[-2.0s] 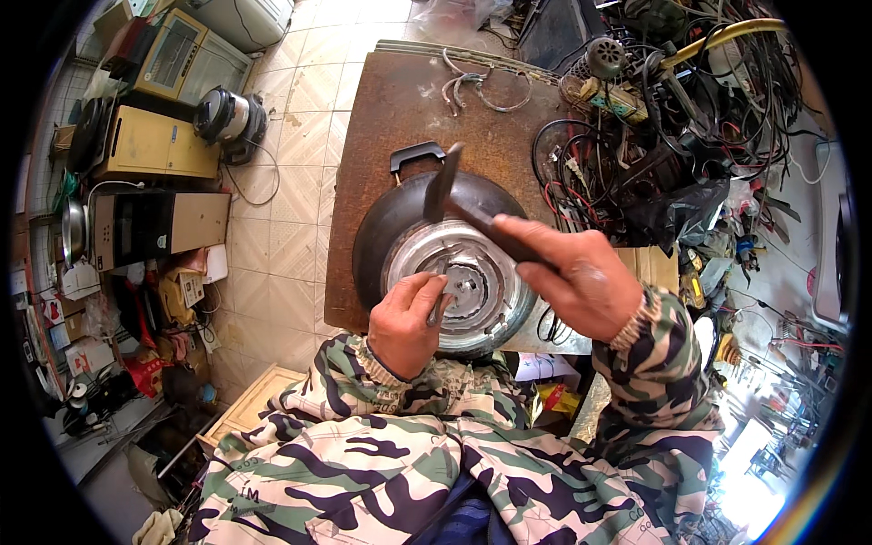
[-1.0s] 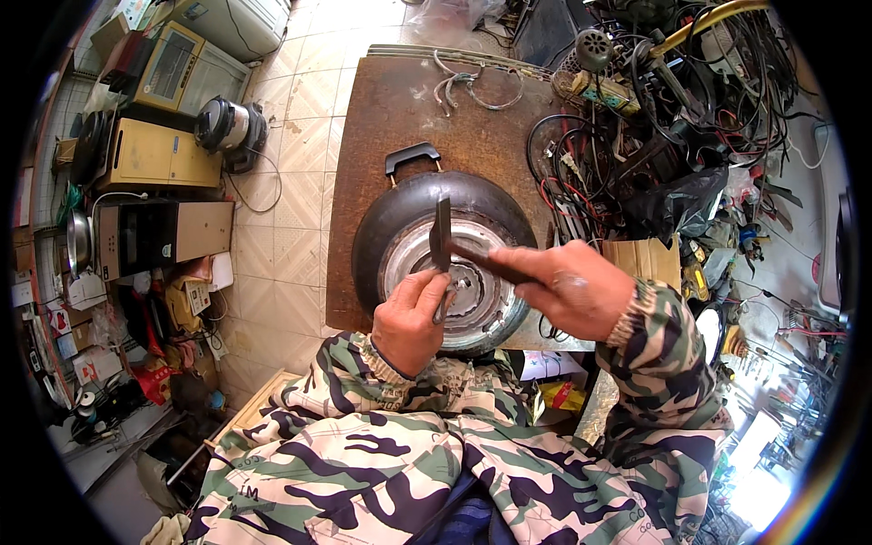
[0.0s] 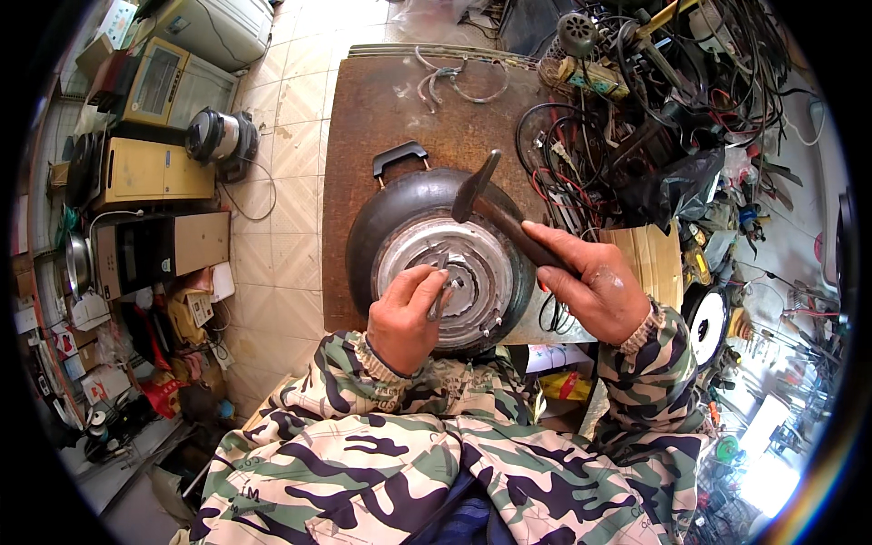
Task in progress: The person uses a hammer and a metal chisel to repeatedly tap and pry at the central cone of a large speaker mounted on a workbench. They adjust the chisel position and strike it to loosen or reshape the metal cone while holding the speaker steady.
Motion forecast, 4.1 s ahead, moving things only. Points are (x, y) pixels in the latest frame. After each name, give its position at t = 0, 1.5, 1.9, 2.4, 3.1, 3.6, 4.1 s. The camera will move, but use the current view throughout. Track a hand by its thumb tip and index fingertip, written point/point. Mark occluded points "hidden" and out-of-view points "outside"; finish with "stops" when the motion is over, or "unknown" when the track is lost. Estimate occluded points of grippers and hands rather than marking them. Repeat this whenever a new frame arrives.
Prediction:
hammer with dark wooden handle: (507, 225) (509, 235) (508, 222) (504, 230) (521, 249) (511, 263) (524, 257)
left hand: (443, 290)/(443, 269) (452, 297)/(457, 275) (449, 298)/(457, 276) (452, 299)/(460, 277) (454, 303)/(463, 282) stops
right hand: (545, 274)/(529, 227) (544, 280)/(529, 237) (544, 271)/(525, 224) (534, 272)/(514, 231) (551, 292)/(537, 244) (541, 303)/(529, 258) (532, 316)/(526, 272)

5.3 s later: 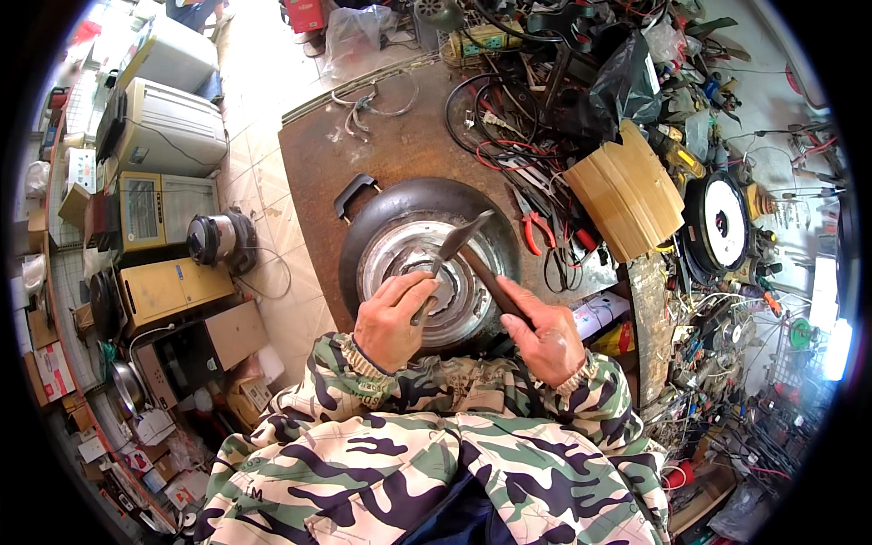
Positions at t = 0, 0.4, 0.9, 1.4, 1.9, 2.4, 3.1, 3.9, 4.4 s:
hammer with dark wooden handle: (485, 275) (510, 254) (475, 274) (524, 237) (483, 257) (455, 265) (425, 274) (499, 245) (460, 268)
metal chisel: (426, 289) (407, 284) (419, 297) (328, 283) (393, 295) (401, 304) (404, 312) (407, 306) (410, 304)
left hand: (432, 302)/(437, 281) (415, 292)/(415, 271) (424, 299)/(426, 278) (333, 285)/(335, 269) (398, 303)/(390, 282) (411, 311)/(402, 291) (414, 313)/(407, 293) stops
right hand: (508, 318)/(506, 275) (519, 307)/(523, 263) (504, 314)/(495, 270) (531, 296)/(539, 249) (506, 312)/(504, 266) (493, 313)/(472, 268) (482, 300)/(436, 260) (507, 297)/(511, 269) (479, 329)/(478, 276)

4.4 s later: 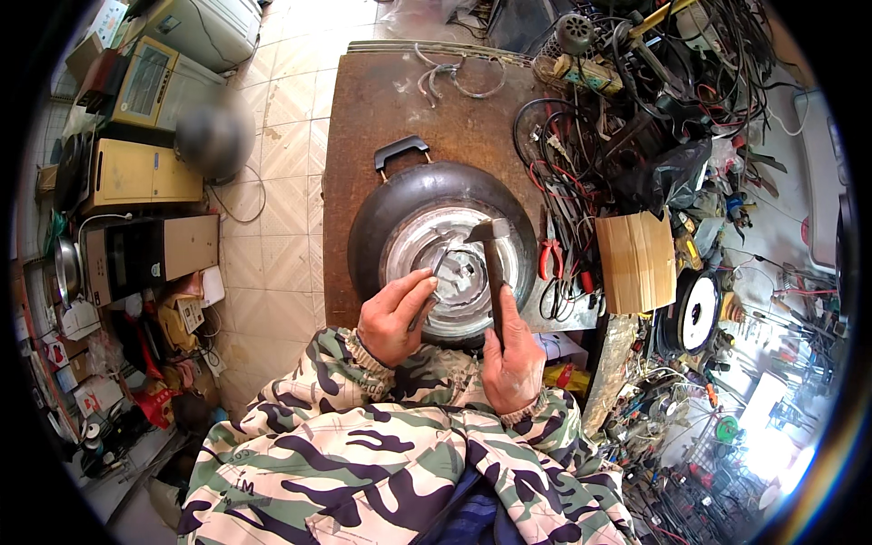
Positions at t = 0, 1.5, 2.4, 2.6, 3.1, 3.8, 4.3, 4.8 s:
metal chisel: (428, 289) (422, 290) (420, 286) (426, 281) (430, 283) (429, 282) (428, 282) (438, 270)
left hand: (430, 303)/(433, 280) (427, 299)/(427, 275) (424, 297)/(425, 273) (429, 291)/(432, 268) (434, 293)/(437, 271) (433, 295)/(437, 271) (433, 292)/(438, 269) (443, 272)/(445, 253)

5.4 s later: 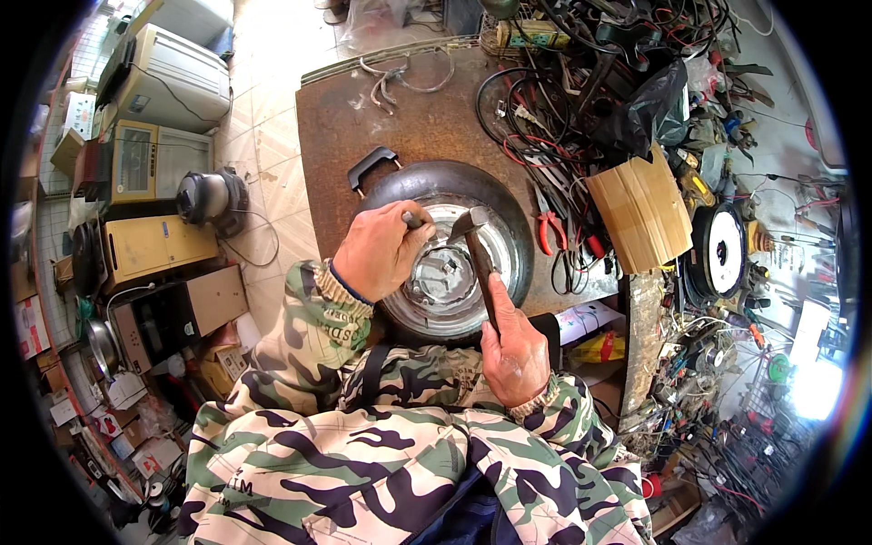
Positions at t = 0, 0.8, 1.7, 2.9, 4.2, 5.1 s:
hammer with dark wooden handle: (480, 259) (480, 258) (474, 269) (453, 277) (508, 265) (500, 272)
metal chisel: (418, 229) (431, 216) (425, 211) (429, 208) (421, 211) (449, 218)
left hand: (428, 226)/(425, 221) (436, 216)/(423, 218) (431, 212)/(427, 213) (437, 208)/(431, 208) (427, 209)/(428, 211) (452, 226)/(450, 222)
right hand: (484, 329)/(498, 270) (492, 328)/(499, 274) (486, 337)/(486, 287) (481, 339)/(467, 291) (504, 328)/(523, 282) (499, 334)/(515, 287)

